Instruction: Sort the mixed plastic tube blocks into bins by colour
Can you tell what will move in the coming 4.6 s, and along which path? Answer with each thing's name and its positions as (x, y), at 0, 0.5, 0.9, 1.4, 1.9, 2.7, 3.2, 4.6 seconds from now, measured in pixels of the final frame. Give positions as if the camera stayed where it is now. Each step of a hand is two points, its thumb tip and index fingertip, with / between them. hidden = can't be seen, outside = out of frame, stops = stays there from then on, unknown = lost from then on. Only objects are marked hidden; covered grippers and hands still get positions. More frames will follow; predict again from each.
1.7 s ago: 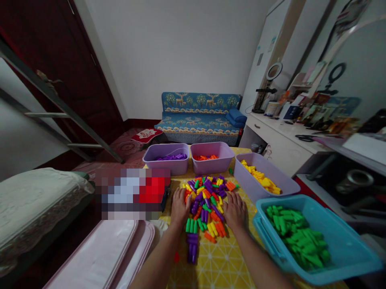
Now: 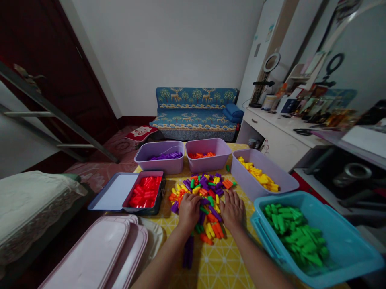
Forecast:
purple tube block: hidden hidden (195, 190) (182, 181) (164, 158) (169, 158) hidden hidden
left hand: (200, 202)/(203, 198) (205, 205)/(207, 199) (202, 198)/(206, 195) (185, 179)/(184, 178) (164, 158)/(164, 155) (174, 165)/(173, 156) (176, 177)/(175, 165) (181, 199)/(182, 194)

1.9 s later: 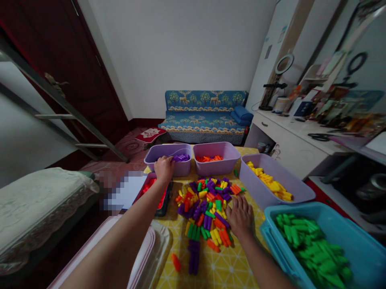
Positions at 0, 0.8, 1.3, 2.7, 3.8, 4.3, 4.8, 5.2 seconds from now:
red tube block: hidden hidden hidden hidden (212, 193) (198, 192) (188, 192) (173, 184)
left hand: (173, 160)/(173, 157) (182, 168)/(181, 159) (184, 180)/(183, 168) (188, 202)/(189, 197) (215, 203)/(222, 200) (201, 194)/(201, 191) (193, 190)/(191, 190) (173, 182)/(173, 181)

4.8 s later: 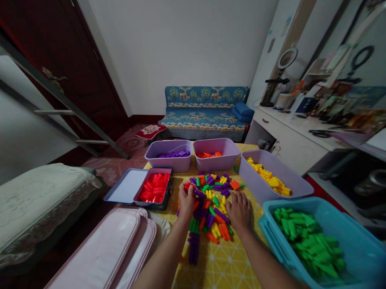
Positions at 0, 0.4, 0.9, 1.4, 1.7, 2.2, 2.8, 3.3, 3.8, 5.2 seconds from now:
red tube block: (188, 187) (173, 179) hidden hidden hidden hidden hidden hidden hidden hidden
stacked purple tube blocks: (194, 249) (194, 249) (194, 249) (194, 249) (194, 249) (195, 233) hidden hidden hidden hidden
left hand: (193, 185)/(191, 185) (173, 177)/(173, 176) (169, 182)/(170, 178) (193, 194)/(191, 187) (191, 219)/(192, 206) (198, 229)/(192, 210) (196, 201)/(197, 190) (186, 203)/(186, 193) (192, 202)/(190, 191) (192, 202)/(190, 193)

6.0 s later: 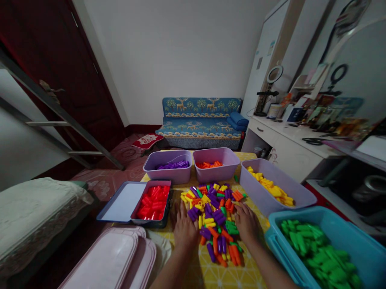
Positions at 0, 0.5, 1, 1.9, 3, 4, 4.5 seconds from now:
orange tube block: hidden hidden hidden hidden hidden (184, 218) (202, 195)
right hand: (238, 213)/(234, 206) (217, 204)/(213, 195) (213, 203)/(212, 198) (213, 190)/(214, 196) (195, 182)/(193, 178) (184, 219)/(181, 216) (197, 195)/(197, 194)

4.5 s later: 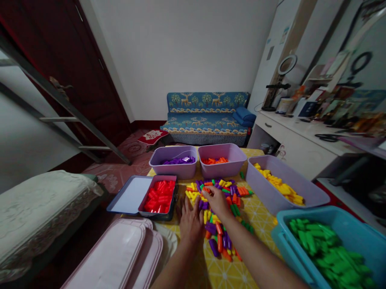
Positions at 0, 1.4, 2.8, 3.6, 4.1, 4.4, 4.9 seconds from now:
yellow tube block: hidden hidden hidden (210, 196) (227, 198) (274, 181) hidden
right hand: (203, 191)/(202, 190) (220, 198)/(217, 194) (227, 206)/(222, 203) (213, 199)/(210, 193) (226, 198)/(226, 198) (263, 179)/(270, 183) (274, 186)/(278, 183)

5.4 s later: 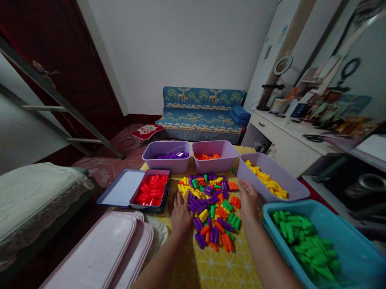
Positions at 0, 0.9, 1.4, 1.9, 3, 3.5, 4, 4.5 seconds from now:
pile of mixed tube blocks: (212, 208) (209, 208) (209, 206) (206, 201) (209, 203) stops
orange tube block: hidden hidden hidden hidden (201, 188) (201, 193) (202, 186) (204, 161)
left hand: (193, 206)/(188, 192) (195, 206)/(188, 192) (195, 206)/(188, 191) (194, 206)/(188, 191) (183, 210)/(185, 194) (197, 197)/(205, 188) (202, 185)/(202, 183) (204, 161)/(200, 158)
right hand: (240, 185)/(241, 181) (221, 191)/(218, 186) (219, 230)/(228, 207) (218, 202)/(227, 191) (226, 202)/(226, 188) stops

